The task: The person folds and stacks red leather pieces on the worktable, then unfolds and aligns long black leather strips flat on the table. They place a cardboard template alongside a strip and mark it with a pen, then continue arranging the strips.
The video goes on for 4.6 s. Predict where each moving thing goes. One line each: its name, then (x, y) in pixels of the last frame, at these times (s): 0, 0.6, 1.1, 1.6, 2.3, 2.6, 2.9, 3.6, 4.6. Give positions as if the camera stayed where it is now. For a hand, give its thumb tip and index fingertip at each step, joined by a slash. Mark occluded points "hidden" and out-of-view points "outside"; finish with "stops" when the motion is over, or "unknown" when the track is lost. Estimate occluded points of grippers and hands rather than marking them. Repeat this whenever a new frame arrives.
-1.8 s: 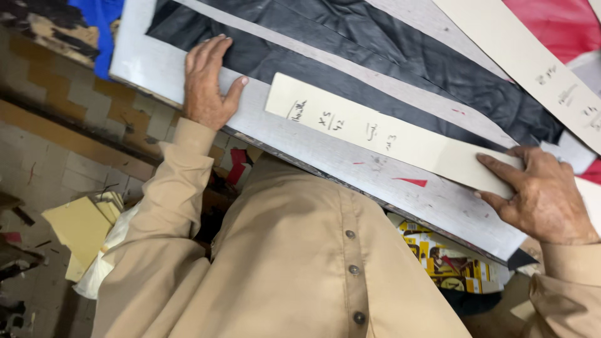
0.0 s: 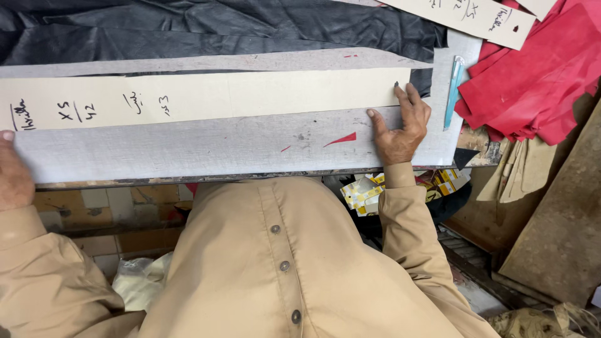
cream cardboard template marked XS 42 / 3: (197, 97) (228, 91) (224, 91) (219, 92) (230, 92) (230, 92) (230, 92) (230, 92) (215, 102)
light blue pen-like cutter: (454, 92) (454, 92) (454, 92) (454, 92) (464, 101) (507, 111) (427, 103) (405, 115) (411, 70)
left hand: (9, 127)/(14, 126) outside outside (100, 98)/(91, 87) (381, 109)/(387, 81) (381, 108)/(387, 81) (379, 110)/(389, 81) (381, 109)/(395, 82) (288, 142)/(289, 86)
right hand: (369, 111)/(395, 89) (386, 108)/(394, 90) (381, 104)/(392, 88) (432, 98)/(450, 87) (479, 107)/(478, 109) (521, 95)/(509, 82) (421, 112)/(430, 92) (402, 116)/(406, 96) (389, 79)/(406, 72)

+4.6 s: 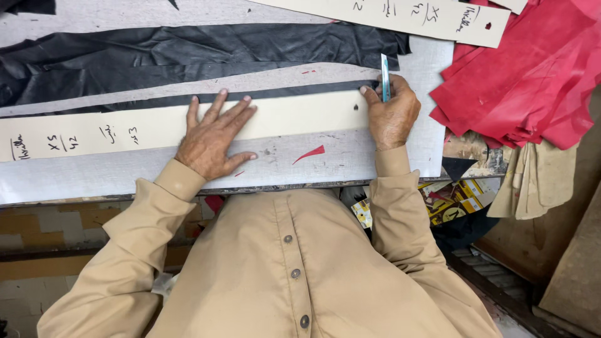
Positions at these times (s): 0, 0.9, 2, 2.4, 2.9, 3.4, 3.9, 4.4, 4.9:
cream cardboard template marked XS 42 / 3: (178, 125) (198, 163) stops
light blue pen-like cutter: (385, 83) (516, 134) (419, 107) (387, 99) (507, 22) (432, 79) (381, 116) (424, 97) (420, 109)
black leather strip with green back: (183, 100) (319, 130) (428, 88) (474, 71) (484, 44) (498, 52) stops
wrinkled black leather strip: (183, 63) (183, 63) (184, 63) (174, 79) (171, 138) (166, 104) (147, 110) (196, 118) (214, 118)
left hand: (258, 159)/(255, 106) (204, 129)/(182, 96) (218, 52)/(208, 36) (170, 63)/(159, 60) (152, 138)/(157, 116) (132, 119)/(72, 77) outside (38, 114)/outside (63, 105)/(41, 98)
right hand: (364, 93)/(381, 84) (489, 134)/(496, 123) unknown

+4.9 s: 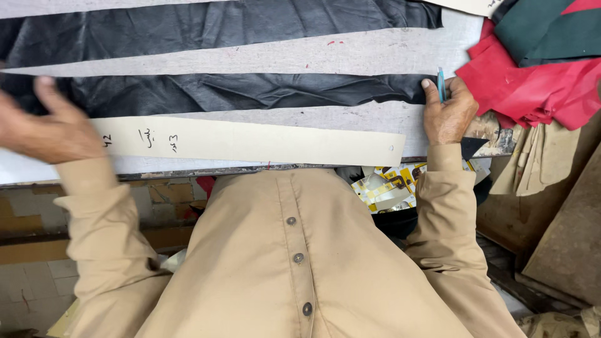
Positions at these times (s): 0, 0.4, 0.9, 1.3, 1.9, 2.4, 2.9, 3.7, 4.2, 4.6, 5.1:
cream cardboard template marked XS 42 / 3: (216, 140) (216, 140) (216, 140) (216, 140) (216, 140) (207, 146) (206, 141) (245, 85) (218, 96) (215, 92) (220, 91)
light blue pen-like cutter: (441, 87) (475, 95) (471, 94) (466, 89) (439, 95) (331, 139) (329, 125) (377, 71) (357, 58) (344, 60) (410, 119)
wrinkled black leather strip: (225, 92) (220, 92) (222, 92) (230, 93) (220, 91) (224, 87) (221, 86) (222, 92) (404, 79) stops
left hand: (54, 72)/(25, 62) (358, 161)/(368, 89) (359, 132)/(364, 103) (373, 153)/(381, 110) (346, 167)/(363, 136) (10, 101)/outside (3, 70)/outside outside (77, 128)/(47, 90) (62, 113)/(36, 74) (71, 117)/(58, 81)
right hand: (424, 76)/(439, 89) (434, 83)/(451, 78) (434, 81)/(447, 81) (433, 80)/(447, 72) (407, 96)/(423, 88) (333, 160)/(315, 128) (330, 152)/(318, 118) (364, 82)/(370, 71) (338, 74)/(358, 64) (320, 76)/(336, 59) (382, 117)/(405, 96)

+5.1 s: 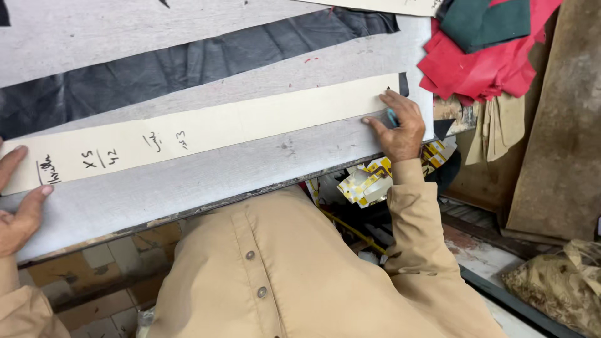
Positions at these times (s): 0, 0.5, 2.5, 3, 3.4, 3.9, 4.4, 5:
cream cardboard template marked XS 42 / 3: (211, 127) (204, 127) (195, 136) (235, 117) (237, 116) (231, 118) (210, 121) (217, 110)
light blue pen-like cutter: (393, 117) (387, 113) (417, 167) (399, 97) (403, 92) (405, 84) (402, 88) (379, 95)
left hand: (51, 185)/(29, 150) (36, 184)/(18, 155) (12, 208)/outside unknown
right hand: (366, 120)/(383, 98) (364, 114)/(382, 96) (378, 171)/(388, 160) (379, 96)/(391, 89) (375, 94)/(409, 81) (378, 96)/(404, 78) (390, 89)/(398, 80) (361, 103)/(371, 82)

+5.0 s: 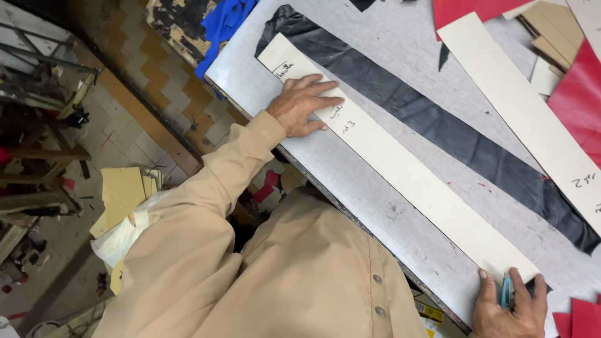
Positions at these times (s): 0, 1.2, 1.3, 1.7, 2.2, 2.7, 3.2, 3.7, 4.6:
light blue pen-like cutter: (506, 291) (440, 130) (414, 92) (435, 56) outside (326, 35) (287, 31) outside (521, 290)
long black leather strip: (432, 122) (432, 122) (413, 104) (437, 77) (445, 26) (470, 101) stops
left hand: (323, 130)/(341, 102) (322, 107)/(308, 61) (322, 108)/(309, 61) (322, 106)/(308, 62) (323, 106)/(309, 63) (322, 104)/(303, 62) (322, 103)/(304, 68) (320, 99)/(298, 57) (467, 263)/(496, 256)
right hand: (482, 276)/(512, 275) (422, 134)/(441, 119) (393, 96)/(415, 73) (415, 58)/(430, 56) (441, 5)/outside (331, 38)/(315, 28) (284, 52)/(271, 50) (312, 10)/(301, 9) (510, 290)/(538, 291)

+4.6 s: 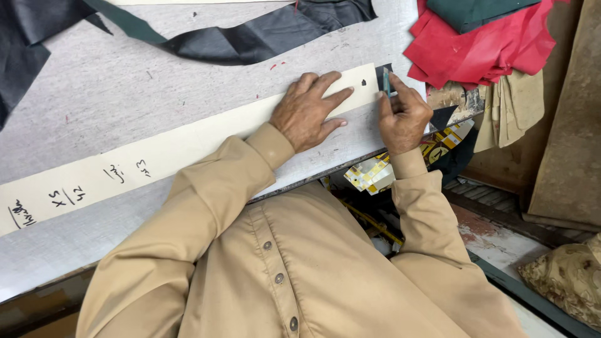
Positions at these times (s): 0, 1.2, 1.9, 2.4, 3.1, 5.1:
cream cardboard template marked XS 42 / 3: (188, 148) (188, 183) (194, 183) stops
light blue pen-like cutter: (386, 86) (374, 66) (412, 37) (427, 97) hidden hidden
wrinkled black leather strip: (383, 75) (189, 145) (234, 115) (250, 115) outside hidden
long black leather strip: (164, 42) (164, 42) (164, 42) (164, 42) (164, 42) (195, 118)
left hand: (343, 122)/(349, 92) (265, 173)/(260, 140) (182, 80)/(138, 17) (212, 140)/(192, 126) (151, 138)/(139, 134) outside
right hand: (383, 95)/(393, 74) (355, 88)/(373, 60) (411, 48)/(407, 35) (405, 94)/(396, 75) (484, 9)/outside unknown

